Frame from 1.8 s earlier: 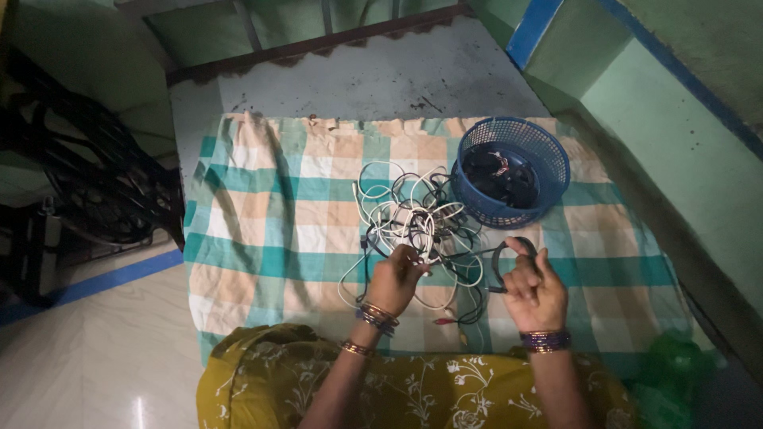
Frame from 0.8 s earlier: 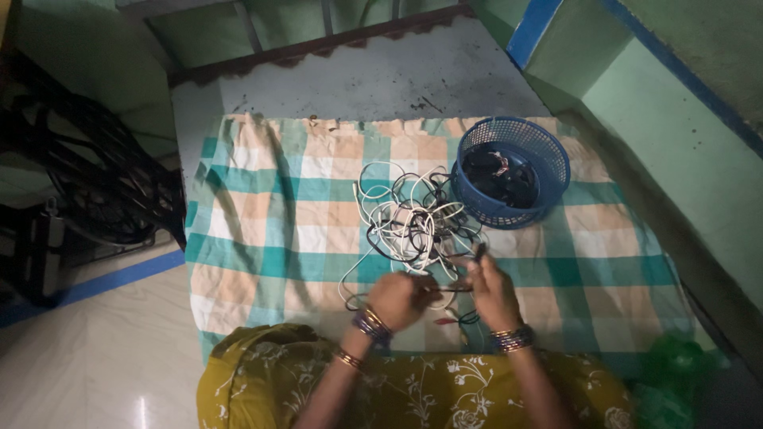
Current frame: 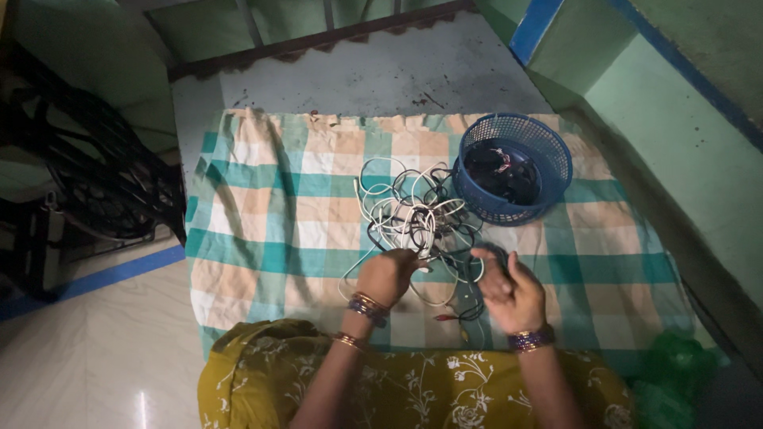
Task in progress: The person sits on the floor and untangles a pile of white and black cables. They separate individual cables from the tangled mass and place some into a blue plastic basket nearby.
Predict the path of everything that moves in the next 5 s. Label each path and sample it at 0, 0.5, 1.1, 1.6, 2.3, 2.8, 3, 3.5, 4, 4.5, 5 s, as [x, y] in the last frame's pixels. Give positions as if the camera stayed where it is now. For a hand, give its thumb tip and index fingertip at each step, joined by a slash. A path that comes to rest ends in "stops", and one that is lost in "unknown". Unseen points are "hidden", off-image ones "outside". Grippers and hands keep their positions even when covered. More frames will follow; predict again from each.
black cable: [491, 265] [491, 265] [440, 285] [463, 269] [441, 280] [435, 277] [430, 272] [418, 267] [442, 284] [439, 285] [431, 283]
left hand: [424, 262]/[419, 262] [451, 314]/[458, 290] [417, 284]/[427, 281] [430, 263]/[434, 257] [426, 271]/[427, 286] [415, 269]/[418, 277] [414, 264]/[418, 272] [402, 249]/[410, 264] [430, 261]/[433, 276] [428, 259]/[430, 268] [420, 257]/[421, 262]
right hand: [515, 256]/[478, 255] [517, 250]/[498, 240] [442, 280]/[432, 289] [485, 263]/[466, 275] [430, 302]/[428, 289] [422, 305]/[420, 293] [420, 301]/[418, 290] [433, 286]/[433, 271] [457, 262]/[453, 250] [458, 266]/[450, 259] [434, 278]/[432, 266]

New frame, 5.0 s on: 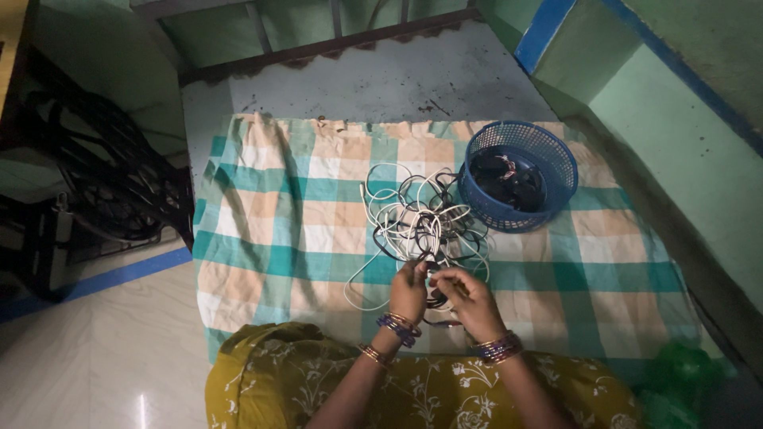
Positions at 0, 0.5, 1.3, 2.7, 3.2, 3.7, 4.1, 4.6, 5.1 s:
black cable: [434, 288] [427, 280] [438, 276] [439, 281] [431, 275] [449, 280] [448, 293] [416, 277] [419, 271]
left hand: [423, 263]/[424, 268] [413, 258]/[410, 260] [413, 258]/[417, 274] [419, 263]/[426, 272] [415, 260]/[421, 264] [434, 276]/[435, 261] [451, 284]/[446, 271] [401, 256]/[404, 261] [398, 255]/[398, 262]
right hand: [438, 284]/[435, 272] [467, 273]/[463, 268] [459, 279]/[454, 264] [459, 280]/[448, 270] [450, 285]/[448, 263] [474, 273]/[466, 263] [456, 279]/[455, 258] [452, 281]/[449, 275] [470, 272]/[469, 265]

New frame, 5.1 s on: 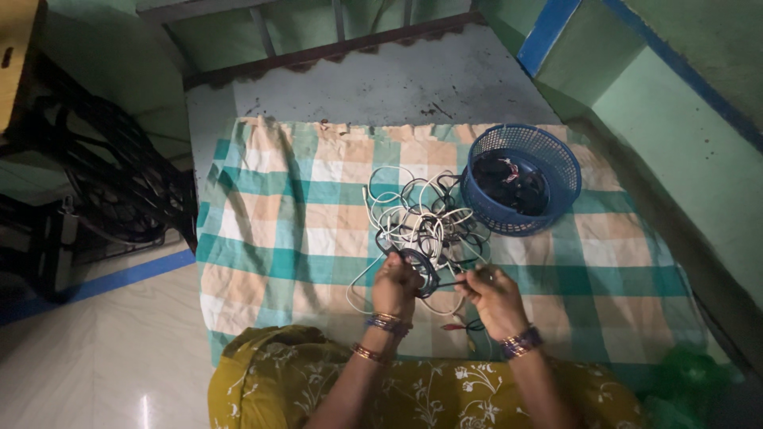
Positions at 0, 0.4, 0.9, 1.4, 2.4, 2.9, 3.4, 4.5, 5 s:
black cable: [421, 274] [442, 295] [443, 295] [442, 294] [453, 301] [450, 301] [452, 309] [455, 296] [452, 299]
left hand: [400, 258]/[399, 265] [427, 267]/[435, 278] [430, 268]/[438, 274] [434, 271]/[433, 270] [449, 282]/[453, 290] [448, 276]/[444, 279] [448, 280]/[449, 284] [441, 285]/[440, 274] [445, 278]/[445, 276]
right hand: [471, 275]/[471, 268] [453, 294]/[447, 282] [455, 298]/[452, 274] [459, 282]/[456, 274] [467, 286]/[459, 283] [452, 299]/[444, 293] [453, 297]/[447, 292] [460, 280]/[466, 272] [461, 282]/[456, 270]

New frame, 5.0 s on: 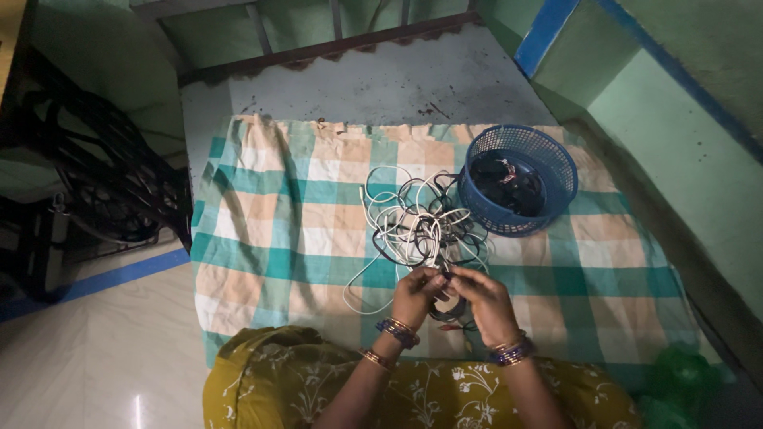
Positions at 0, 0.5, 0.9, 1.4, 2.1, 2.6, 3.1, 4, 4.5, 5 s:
left hand: [441, 278]/[442, 275] [431, 271]/[436, 273] [427, 269]/[429, 275] [429, 278]/[430, 282] [437, 281]/[437, 285] [448, 287]/[448, 284] [436, 274]/[437, 276] stops
right hand: [458, 282]/[453, 269] [455, 288]/[459, 264] [455, 287]/[451, 270] [455, 298]/[444, 283] [454, 295]/[454, 282] [454, 294]/[461, 280] [448, 293]/[449, 278] [452, 288]/[451, 276] [472, 281]/[470, 273] [469, 272]/[469, 257]

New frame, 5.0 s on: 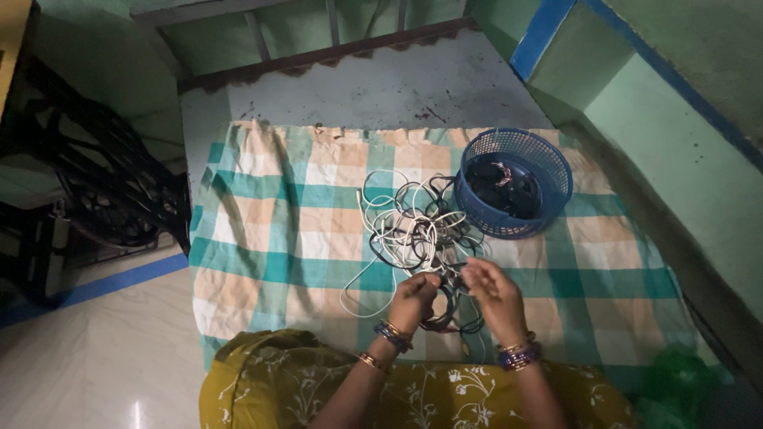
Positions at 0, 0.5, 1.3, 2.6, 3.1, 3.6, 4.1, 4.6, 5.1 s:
black cable: [440, 303] [452, 286] [456, 293] [442, 288] [487, 246] [530, 207] [528, 200] [511, 195] [519, 192]
left hand: [437, 282]/[441, 284] [437, 281]/[438, 281] [443, 293]/[442, 284] [430, 279]/[428, 276] [439, 272]/[435, 257] [430, 274]/[438, 268] [433, 271]/[442, 268] [432, 273]/[441, 270] [427, 266]/[435, 265]
right hand: [467, 275]/[467, 260] [469, 269]/[465, 263] [477, 269]/[476, 266] [456, 284]/[450, 279] [500, 251]/[506, 244] [533, 191]/[550, 186] [533, 188]/[542, 198] [515, 191]/[515, 180] [534, 196]/[536, 192]

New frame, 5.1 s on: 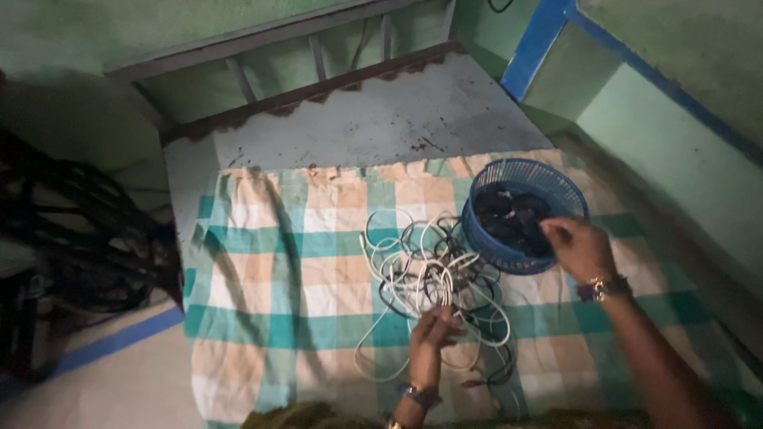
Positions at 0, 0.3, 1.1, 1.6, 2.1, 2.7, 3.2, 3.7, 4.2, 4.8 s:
thick white cable: [432, 284] [432, 284] [450, 292] [471, 319] [446, 297] [449, 294] [476, 296] [455, 299] [439, 308] [444, 304]
left hand: [442, 316]/[450, 311] [434, 315]/[438, 316] [431, 319]/[431, 318] [473, 356]/[474, 339] [433, 320]/[448, 326] [450, 328]/[448, 310] [466, 338]/[465, 342] [466, 344]/[468, 339] [446, 353]/[455, 346] [441, 348]/[452, 347]
right hand: [546, 229]/[548, 224] [486, 320]/[485, 309] [466, 320]/[467, 307] [489, 344]/[496, 319] [445, 354]/[440, 323] [475, 319]/[467, 314] [516, 305]/[504, 300] [488, 314]/[480, 315] [458, 336]/[454, 326] [464, 349]/[461, 352]

